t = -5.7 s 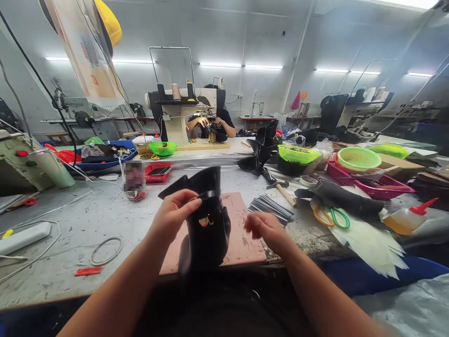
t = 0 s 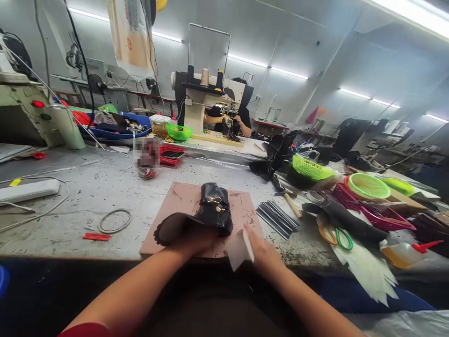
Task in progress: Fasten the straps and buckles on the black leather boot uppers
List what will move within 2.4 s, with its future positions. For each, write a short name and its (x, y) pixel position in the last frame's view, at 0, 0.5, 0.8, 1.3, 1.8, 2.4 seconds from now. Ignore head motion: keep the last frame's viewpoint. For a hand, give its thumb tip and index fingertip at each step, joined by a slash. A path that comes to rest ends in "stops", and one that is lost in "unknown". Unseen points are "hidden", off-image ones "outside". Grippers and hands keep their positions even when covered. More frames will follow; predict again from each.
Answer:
black leather boot upper with buckle: (207, 213) (205, 210) (215, 212) stops
pale grey heel stiffener piece: (239, 249) (206, 237) (213, 233) (222, 227) stops
left hand: (221, 227)/(223, 219) (224, 272)/(221, 240) (220, 271)/(224, 234) (218, 274)/(223, 242) (217, 276)/(220, 251) (220, 275)/(224, 246)
right hand: (250, 244)/(241, 230) (214, 234)/(205, 221) unknown

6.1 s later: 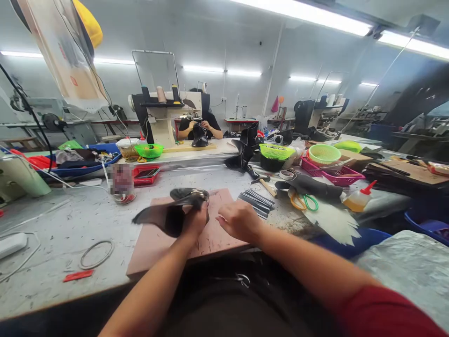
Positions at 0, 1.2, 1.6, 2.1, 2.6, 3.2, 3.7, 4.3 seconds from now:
black leather boot upper with buckle: (177, 208) (192, 194) (201, 182) (207, 183) (204, 192) (193, 219) (197, 217) (191, 218)
pale grey heel stiffener piece: hidden hidden hidden hidden hidden (204, 187) (212, 187) (209, 196)
left hand: (206, 201)/(208, 206) (201, 214)/(210, 201) (197, 201)/(217, 189) (195, 205)/(209, 191) (213, 240)/(217, 226) (202, 227)/(196, 221) (202, 225)/(204, 211) (212, 217)/(213, 224)
right hand: (217, 222)/(217, 218) (219, 202)/(209, 186) (223, 197)/(219, 198) (220, 201)/(219, 201) (216, 195)/(214, 201) (246, 197)/(245, 196) (246, 196)/(242, 197) (216, 221)/(214, 219)

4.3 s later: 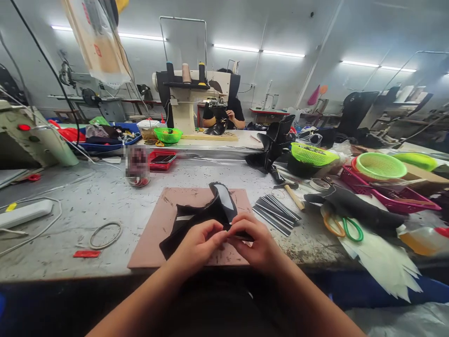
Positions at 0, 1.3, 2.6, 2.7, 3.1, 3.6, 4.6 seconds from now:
black leather boot upper with buckle: (201, 217) (201, 217) (201, 217) (201, 217) (201, 217) (201, 217) (204, 228)
narrow black adhesive strip: (235, 234) (209, 257) (214, 267) (217, 267) (215, 268) (204, 262) (180, 248)
left hand: (227, 233)/(226, 240) (193, 246)/(181, 259) (196, 275)/(196, 268) (197, 274)/(197, 267) (199, 276)/(199, 269) unknown
right hand: (231, 240)/(229, 238) (257, 241)/(257, 241) (249, 259)/(245, 260) (248, 262)/(243, 263) (242, 259)/(239, 263) (269, 288)/(272, 293) (179, 260)/(183, 259)

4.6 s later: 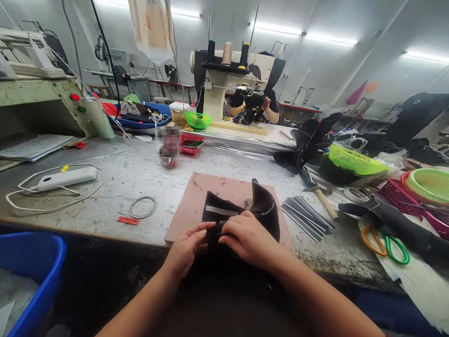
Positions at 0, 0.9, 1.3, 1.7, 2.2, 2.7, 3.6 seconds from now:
black leather boot upper with buckle: (246, 213) (243, 214) (242, 216) (239, 217) (236, 219) (237, 219) (254, 225)
narrow black adhesive strip: (220, 227) (220, 234) (222, 239) (223, 239) (229, 237) (235, 236) (265, 231)
left hand: (208, 231)/(214, 225) (217, 244)/(218, 230) (218, 248)/(219, 241) (220, 251)/(215, 250) (228, 247)/(218, 247) (237, 250)/(229, 248) (264, 247)/(254, 246)
right hand: (221, 239)/(224, 238) (221, 242)/(230, 241) (228, 240)/(234, 241) (232, 239)/(236, 242) (238, 236)/(241, 239) (240, 238)/(242, 242) (281, 226)/(285, 220)

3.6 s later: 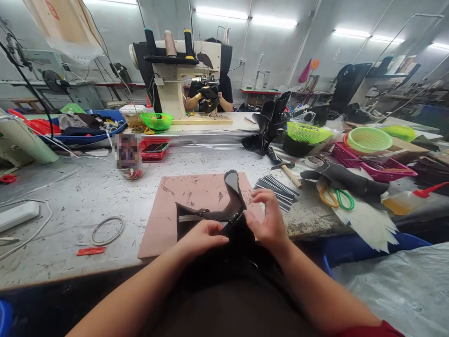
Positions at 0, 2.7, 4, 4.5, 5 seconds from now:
black leather boot upper with buckle: (219, 221) (214, 186) stops
pale grey heel stiffener piece: (233, 183) (253, 167) (253, 167) (253, 167) hidden
black fabric boot lining: (344, 180) (338, 176) (381, 216) (390, 207) outside
left hand: (232, 239)/(226, 240) (267, 200)/(282, 186) (341, 208)/(316, 197) (348, 207)/(332, 198) (319, 187)/(310, 180)
right hand: (243, 215)/(246, 208) (292, 207)/(285, 199) (342, 197)/(323, 186) (307, 235)/(288, 216) (415, 200)/(403, 188)

